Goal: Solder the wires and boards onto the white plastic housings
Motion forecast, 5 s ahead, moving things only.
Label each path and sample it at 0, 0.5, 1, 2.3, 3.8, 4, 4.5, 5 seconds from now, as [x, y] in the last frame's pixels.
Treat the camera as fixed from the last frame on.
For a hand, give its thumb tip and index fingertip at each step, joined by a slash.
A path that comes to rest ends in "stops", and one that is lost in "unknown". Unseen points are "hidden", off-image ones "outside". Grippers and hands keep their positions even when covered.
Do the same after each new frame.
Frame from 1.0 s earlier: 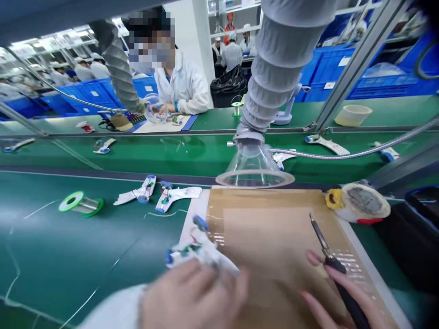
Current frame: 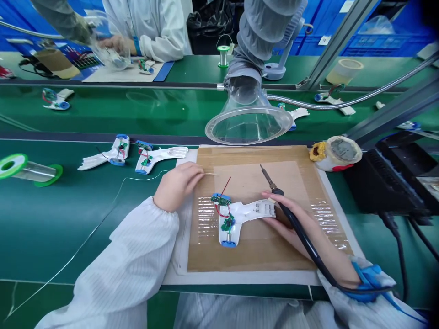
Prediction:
black soldering iron: [284, 205] [321, 223] [305, 228] hidden [305, 210] [289, 210] [290, 214] [306, 225]
thin silver solder wire: [134, 179] [166, 187] [169, 187] [127, 168] [118, 169] stops
white plastic housing with blue ends: [239, 216] [244, 212] [244, 213] [243, 212] [249, 208] [249, 208] stops
left hand: [202, 173]/[204, 177] [242, 204]/[244, 209] [245, 203]/[247, 206] [219, 173]/[221, 173] [248, 204]/[249, 209] stops
right hand: [268, 216]/[265, 196] [331, 220]/[308, 214] [300, 222]/[290, 219] unknown

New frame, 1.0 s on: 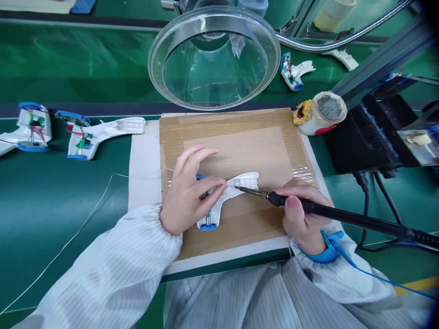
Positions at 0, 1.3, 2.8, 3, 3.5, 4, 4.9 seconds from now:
black soldering iron: [288, 202] hidden [288, 182] [271, 184] [272, 188] [289, 199] [276, 183]
thin silver solder wire: [123, 175] [50, 156] [39, 159] stops
white plastic housing with blue ends: [221, 195] [220, 193] [226, 188] stops
left hand: [222, 182]/[225, 185] [183, 150]/[188, 149] [225, 183]/[228, 189] stops

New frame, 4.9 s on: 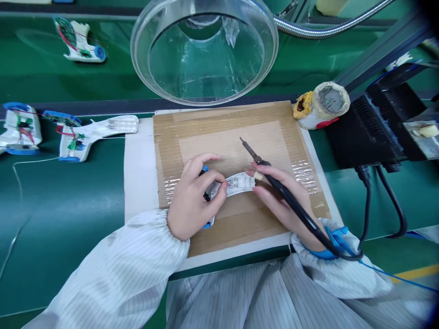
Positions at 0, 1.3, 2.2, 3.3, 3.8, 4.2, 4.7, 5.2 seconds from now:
black soldering iron: [274, 181] [285, 175] [267, 187] [292, 204] [285, 199] [287, 201] [282, 196] [333, 187]
thin silver solder wire: [31, 162] [31, 162] [31, 162] [104, 181] [107, 181] [106, 183] [107, 185] [116, 153]
white plastic housing with blue ends: hidden hidden [216, 200] [218, 193] [217, 193] [218, 192] [219, 191] [224, 191]
right hand: [258, 187]/[257, 170] [266, 190]/[267, 172] [251, 201]/[246, 176] [290, 197]/[276, 196] [281, 194]/[270, 192] [286, 196]/[272, 194] [274, 193]/[269, 189] [346, 200]/[330, 179]

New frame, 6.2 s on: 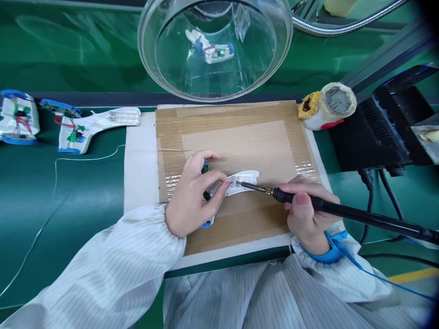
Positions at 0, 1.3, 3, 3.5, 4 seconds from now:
black soldering iron: [292, 197] [271, 187] [273, 194] [277, 185] [281, 177]
white plastic housing with blue ends: [225, 186] [224, 188] [128, 193] outside outside
white plastic housing with blue ends: hidden hidden hidden outside [91, 177]
left hand: [225, 182]/[228, 187] [222, 182]/[227, 188] [157, 152]/[157, 162] [62, 30]/[44, 21] [117, 207]/[131, 213]
right hand: [294, 193]/[278, 189] [250, 190]/[248, 171] [244, 210]/[251, 185] unknown

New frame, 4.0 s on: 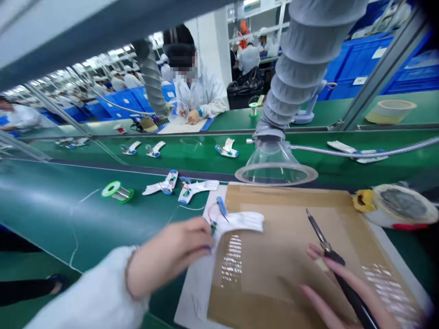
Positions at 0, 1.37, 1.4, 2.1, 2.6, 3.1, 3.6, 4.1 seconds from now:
black soldering iron: [338, 267] [369, 303] [365, 304] [347, 306] [343, 290] [358, 286] [322, 269] [348, 297]
thin silver solder wire: hidden [205, 216] [206, 217] [206, 216] [206, 216] [207, 199] [210, 195] [210, 195]
white plastic housing with blue ends: [226, 224] [272, 254] [271, 254] [272, 258] [272, 258] [271, 258] [280, 253] [278, 255]
left hand: [211, 240]/[213, 248] [273, 250]/[277, 256] [273, 250]/[277, 256] [274, 247]/[278, 251] [275, 245]/[279, 250] [267, 215]/[272, 218] [275, 249]/[279, 255] [279, 251]/[281, 257]
right hand: [311, 283]/[316, 255] [371, 298]/[346, 282] [366, 298]/[343, 284] [345, 299]/[327, 287] [337, 282]/[326, 273] [357, 291]/[341, 267] [305, 265]/[296, 242] [355, 293]/[334, 284]

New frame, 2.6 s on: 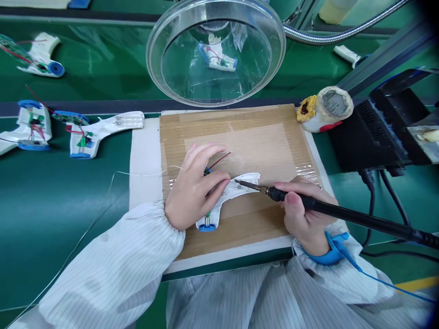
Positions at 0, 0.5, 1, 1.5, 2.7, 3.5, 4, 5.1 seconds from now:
black soldering iron: [287, 196] [301, 189] [268, 185] [291, 201] [269, 187] [304, 182] [281, 186] [279, 192]
thin silver solder wire: [125, 173] [117, 149] [124, 140] stops
white plastic housing with blue ends: [222, 193] [221, 194] [230, 185] [228, 187] [230, 187] [228, 187] [225, 190] [27, 3]
white plastic housing with blue ends: [99, 129] [99, 129] [99, 129] [99, 129] [99, 129] [99, 129] [99, 129] [50, 94]
left hand: [225, 179]/[229, 182] [212, 148]/[219, 151] [224, 183]/[229, 187] [229, 183]/[231, 188] [228, 180]/[230, 186] [228, 179]/[230, 186] [234, 176]/[235, 183] [79, 106]/[85, 93]
right hand: [282, 192]/[273, 187] [301, 194]/[287, 178] [252, 187]/[246, 168] [298, 196]/[279, 194] [251, 191]/[246, 172] [320, 177]/[293, 173] [248, 197]/[256, 172] [253, 198]/[257, 181]

